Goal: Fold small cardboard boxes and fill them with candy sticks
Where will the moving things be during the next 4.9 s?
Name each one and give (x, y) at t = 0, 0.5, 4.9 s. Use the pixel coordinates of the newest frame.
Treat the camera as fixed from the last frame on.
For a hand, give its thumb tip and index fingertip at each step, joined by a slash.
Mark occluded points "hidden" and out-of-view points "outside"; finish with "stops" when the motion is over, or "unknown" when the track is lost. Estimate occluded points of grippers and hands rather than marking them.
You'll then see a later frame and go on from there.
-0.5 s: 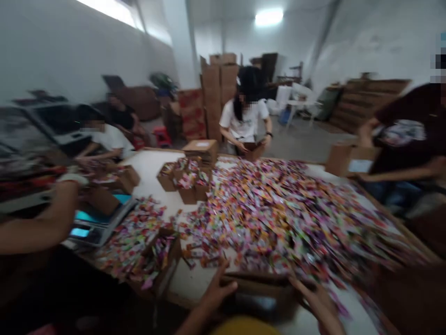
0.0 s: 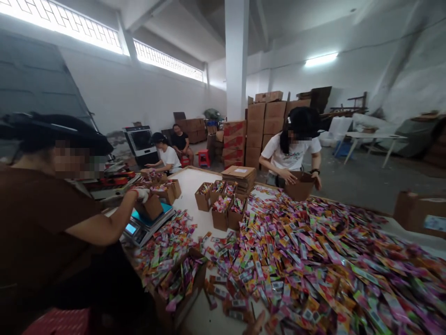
small brown cardboard box: outside outside (306, 312)
left hand: (270, 311)/(272, 307) outside/(270, 314) (295, 289)/(297, 296)

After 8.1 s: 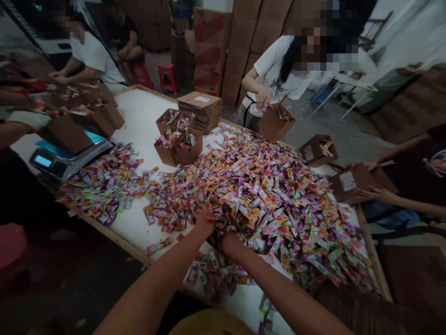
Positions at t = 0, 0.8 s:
right hand: (219, 245)/(219, 243) (216, 226)/(214, 212)

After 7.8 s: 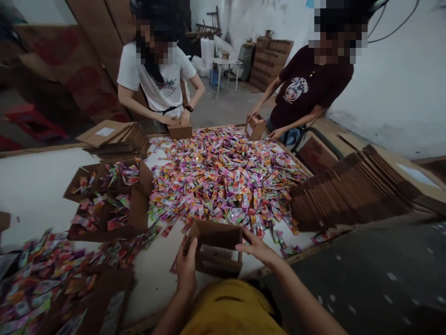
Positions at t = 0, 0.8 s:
small brown cardboard box: (216, 248) (213, 261)
left hand: (193, 239)/(187, 233) (202, 265)/(195, 260)
right hand: (236, 246)/(235, 230) (232, 254)/(227, 244)

